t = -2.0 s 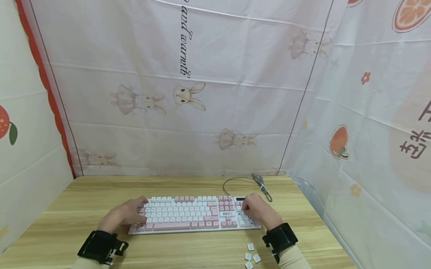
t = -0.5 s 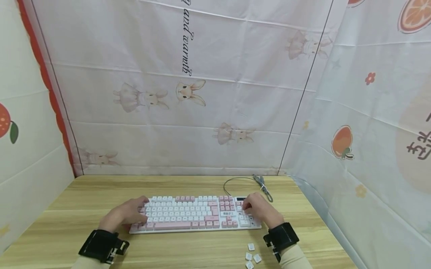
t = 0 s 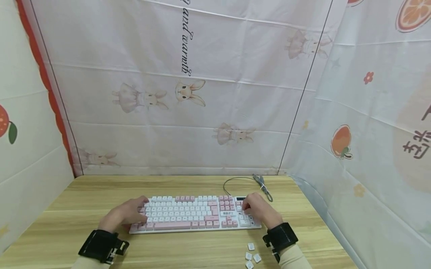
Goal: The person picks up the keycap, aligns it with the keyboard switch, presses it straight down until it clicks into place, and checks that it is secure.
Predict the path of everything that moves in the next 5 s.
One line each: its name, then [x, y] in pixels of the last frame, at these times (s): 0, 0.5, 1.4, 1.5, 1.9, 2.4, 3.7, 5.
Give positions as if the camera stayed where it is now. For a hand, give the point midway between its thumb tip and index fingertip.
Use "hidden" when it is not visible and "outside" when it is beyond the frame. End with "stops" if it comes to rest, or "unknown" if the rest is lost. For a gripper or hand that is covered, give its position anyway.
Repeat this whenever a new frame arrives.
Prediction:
right hand: [241, 211] [241, 211] [242, 209] [242, 209] [243, 209] [243, 209] [242, 207] [242, 228]

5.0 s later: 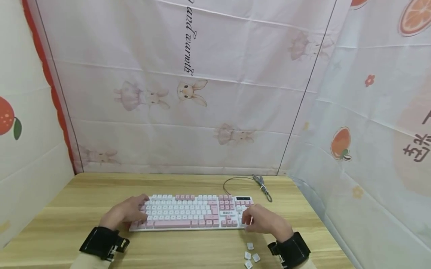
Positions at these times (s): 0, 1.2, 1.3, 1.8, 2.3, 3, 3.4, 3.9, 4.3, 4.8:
white keycap: [250, 246] [250, 246] [250, 245] [249, 243] [249, 241] [249, 231] [247, 230] stops
right hand: [242, 228] [247, 245] [247, 245] [246, 244] [246, 243] [245, 235] [242, 231] [240, 232] stops

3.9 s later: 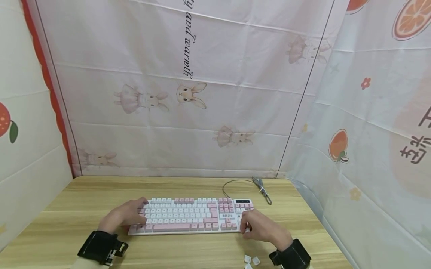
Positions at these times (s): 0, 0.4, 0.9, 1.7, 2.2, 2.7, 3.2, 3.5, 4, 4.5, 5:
white keycap: [246, 231] [246, 230] [246, 229] [245, 225] [244, 224] [244, 221] [243, 217] [243, 215] [243, 213] [242, 213] [239, 211]
right hand: [239, 235] [239, 235] [238, 232] [239, 227] [238, 225] [239, 222] [239, 218] [239, 215] [239, 213] stops

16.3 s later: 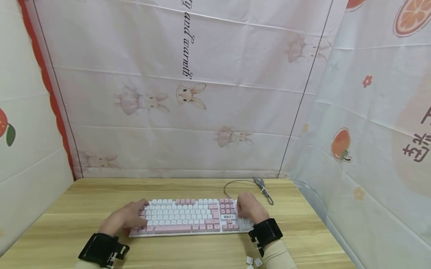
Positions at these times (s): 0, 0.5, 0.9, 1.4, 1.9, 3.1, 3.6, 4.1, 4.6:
white keycap: [249, 261] [249, 261] [249, 261] [249, 261] [249, 261] [248, 253] [246, 240] [243, 235] [243, 235]
right hand: [238, 214] [238, 215] [238, 215] [241, 230] [247, 255] [246, 257] [243, 243] [238, 238] [238, 238]

